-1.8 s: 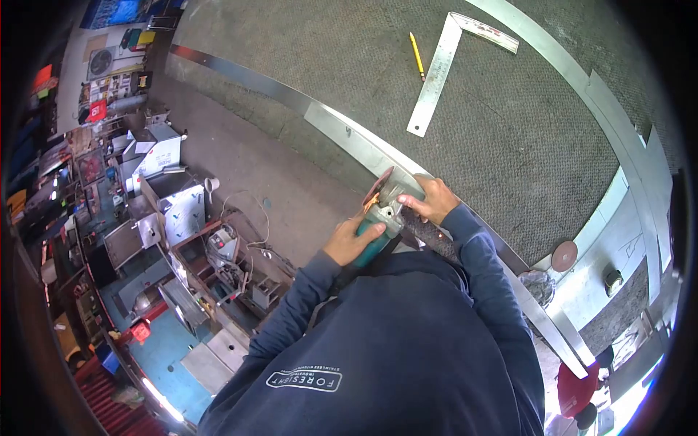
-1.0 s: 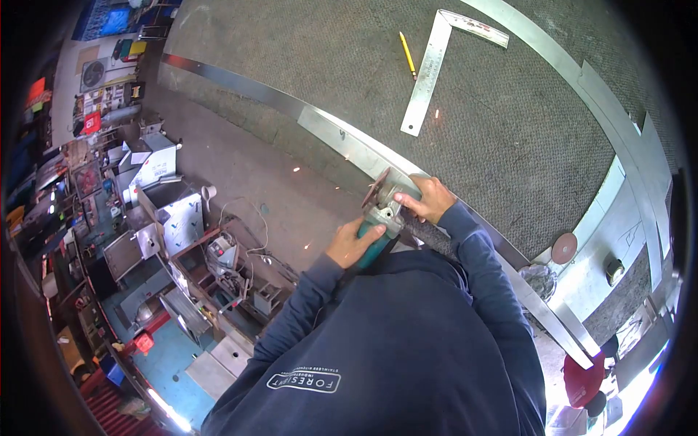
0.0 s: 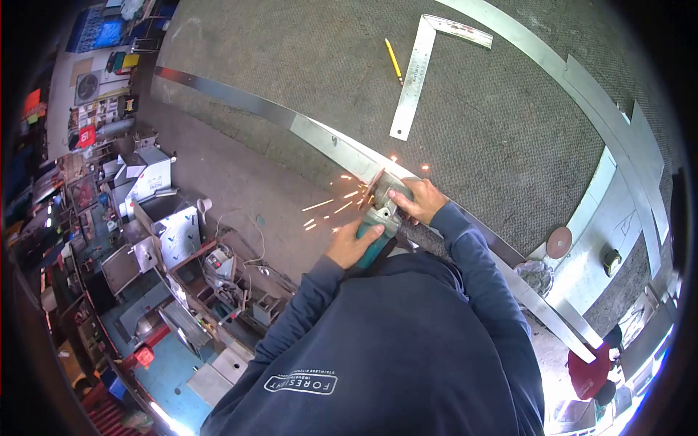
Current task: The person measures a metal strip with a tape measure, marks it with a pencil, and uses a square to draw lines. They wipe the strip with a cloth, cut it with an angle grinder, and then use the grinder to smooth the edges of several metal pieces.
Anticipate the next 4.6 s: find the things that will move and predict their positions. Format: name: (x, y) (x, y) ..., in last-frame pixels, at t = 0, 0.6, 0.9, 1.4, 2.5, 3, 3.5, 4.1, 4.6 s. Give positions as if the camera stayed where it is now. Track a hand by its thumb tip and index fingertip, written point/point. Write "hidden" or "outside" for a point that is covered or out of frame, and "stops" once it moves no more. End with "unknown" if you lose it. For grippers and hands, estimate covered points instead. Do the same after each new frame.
teal angle grinder: (378, 222) (363, 225) (259, 221) (185, 220) (215, 241) (232, 297) (246, 332) (211, 318) (197, 320)
long steel strip: (519, 279) (513, 284) (511, 299) (315, 236) outside outside outside outside (167, 382)
left hand: (379, 225)/(374, 217) (358, 234)/(362, 224) (223, 215)/(280, 209) (165, 214)/(203, 215) (191, 225)/(232, 243) unknown
right hand: (390, 191)/(401, 194) (394, 192)/(401, 195) (404, 164)/(414, 161) (319, 240)/(319, 238) unknown

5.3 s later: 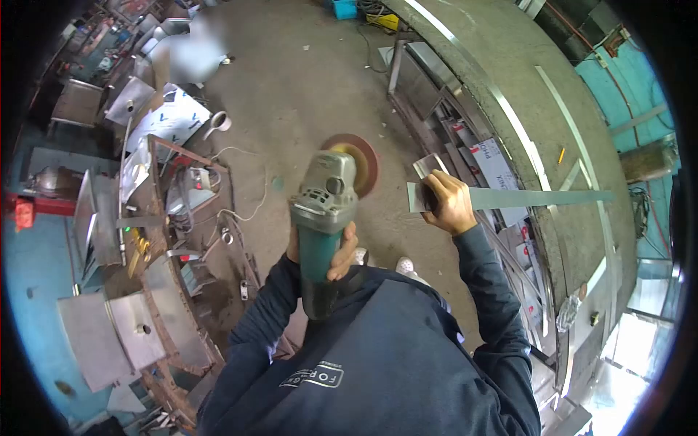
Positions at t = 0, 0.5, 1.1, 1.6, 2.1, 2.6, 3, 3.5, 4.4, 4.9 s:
teal angle grinder: (323, 218) (394, 238) (374, 199) (385, 174) (389, 159) (420, 210) (385, 156) (357, 172) (525, 218) (546, 238)
long steel strip: (523, 198) (536, 199) (533, 181) (549, 179) (605, 220) (608, 187) (563, 210) (541, 236) (544, 259) (557, 258)
left hand: (296, 204)/(349, 230) (349, 213)/(412, 250) (344, 164)/(390, 217) (359, 137)/(406, 189) (351, 123)/(415, 182) (373, 160)/(427, 211) (341, 127)/(404, 175) (337, 146)/(377, 179) (539, 193)/(518, 225) (557, 243)/(536, 236)
right hand: (426, 204)/(427, 179) (435, 205)/(440, 188) (442, 195)/(447, 175) (466, 185)/(474, 172) (506, 184)/(505, 179) (511, 220)/(512, 212) (463, 261)/(463, 259) (444, 284)/(446, 282) (535, 276)/(530, 280) (540, 274)/(531, 272)

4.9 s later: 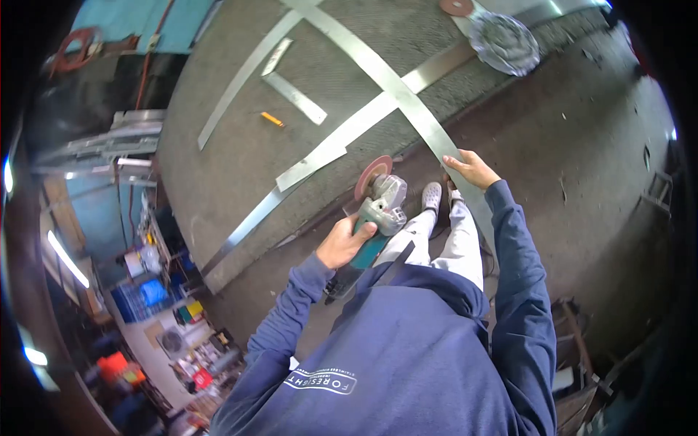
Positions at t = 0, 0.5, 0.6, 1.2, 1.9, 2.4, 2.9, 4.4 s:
teal angle grinder: (373, 221) (407, 196) (407, 194) (411, 193) (409, 195) (415, 190) (420, 190) (427, 187)
long steel strip: (412, 107) (417, 115) (417, 114) (416, 120) (413, 121) stops
left hand: (371, 221)/(378, 220) (416, 199)/(396, 193) (418, 197)/(397, 191) (419, 193)/(399, 190) (415, 196)/(400, 191) (424, 192)/(402, 189) (427, 190)/(413, 184) (437, 187)/(421, 178)
right hand: (443, 153)/(443, 160) (445, 174)/(459, 162) (446, 174)/(458, 163) (447, 176)/(461, 162) (446, 177)/(465, 159) (450, 174)/(463, 163) (447, 172)/(460, 162) (456, 163)/(448, 172)

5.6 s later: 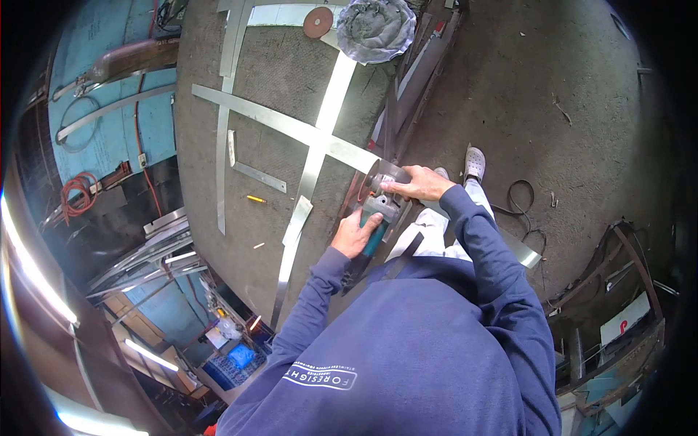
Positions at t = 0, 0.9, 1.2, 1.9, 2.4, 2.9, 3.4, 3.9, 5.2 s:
teal angle grinder: (376, 214) (361, 240) (311, 310) (338, 371) (364, 392) (403, 372) (328, 345) (291, 286) (450, 308)
long steel strip: (349, 154) (268, 126) (268, 126) (268, 126) (268, 126) (268, 126) (268, 126) (268, 126) (262, 130)
short cut steel strip: hidden (420, 184) (392, 238) (362, 357) (428, 338) (479, 285) (421, 291) (223, 135) (221, 127)
left hand: (378, 211)/(371, 208) (338, 244)/(374, 232) (282, 306)/(328, 302) (310, 362)/(351, 373) (332, 385)/(387, 395) (365, 365)/(426, 373) (284, 350)/(347, 327) (274, 299)/(294, 270) (451, 341)/(439, 291)
right hand: (384, 186)/(404, 185) (420, 183)/(422, 181) (391, 242)/(391, 232) (355, 338)/(353, 341) (391, 324)/(388, 325) (440, 299)/(438, 300) (375, 291)/(391, 269) (235, 173)/(237, 143) (341, 167)/(333, 188)

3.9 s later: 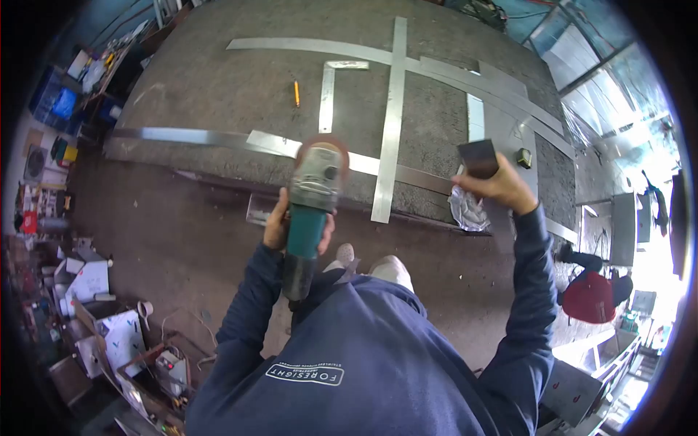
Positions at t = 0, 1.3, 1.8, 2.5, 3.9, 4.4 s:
teal angle grinder: (311, 207) (345, 336) (386, 285) (349, 267) (403, 275) (350, 251)
long steel strip: (393, 114) (393, 118) (391, 130) (405, 119) (411, 92) (416, 104)
short cut steel strip: (491, 196) (454, 137) stops
left hand: (277, 185)/(332, 207) (322, 356)/(347, 321) (347, 294)/(397, 273) (312, 278)/(355, 245) (384, 306)/(393, 260) (325, 268)/(350, 239)
right hand: (454, 182)/(465, 178) (372, 195)/(358, 193) (379, 197)/(362, 188) (393, 195)/(377, 183) (407, 185)/(405, 182) (421, 206)/(414, 203)

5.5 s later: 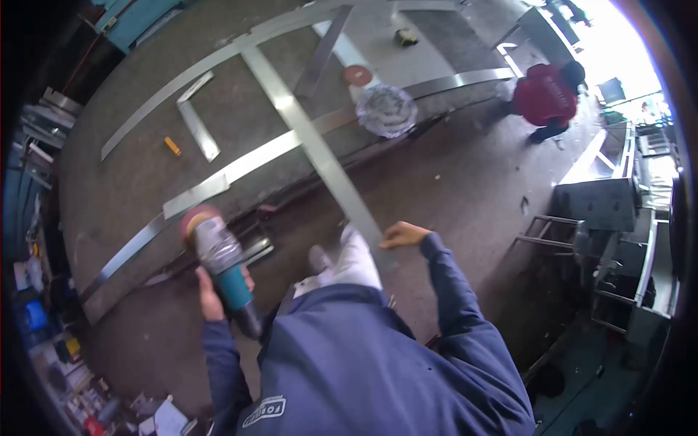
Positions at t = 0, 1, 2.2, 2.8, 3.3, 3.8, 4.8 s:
teal angle grinder: (225, 270) (299, 220) (304, 207) (307, 205) (307, 205) (319, 200) (303, 203)
long steel strip: (311, 142) (321, 151) (326, 154) stops
left hand: (193, 265)/(237, 257) (307, 214)/(294, 211) (311, 205)/(291, 203) (313, 204)/(298, 197) (314, 202)/(301, 197) (325, 196)/(314, 187) (307, 203)/(289, 198)
right hand: (380, 241)/(385, 241) (342, 191)/(343, 201) (347, 187)/(348, 200) (347, 187)/(347, 200) (347, 186)/(345, 199) (347, 187)/(343, 199) (345, 190)/(338, 199)

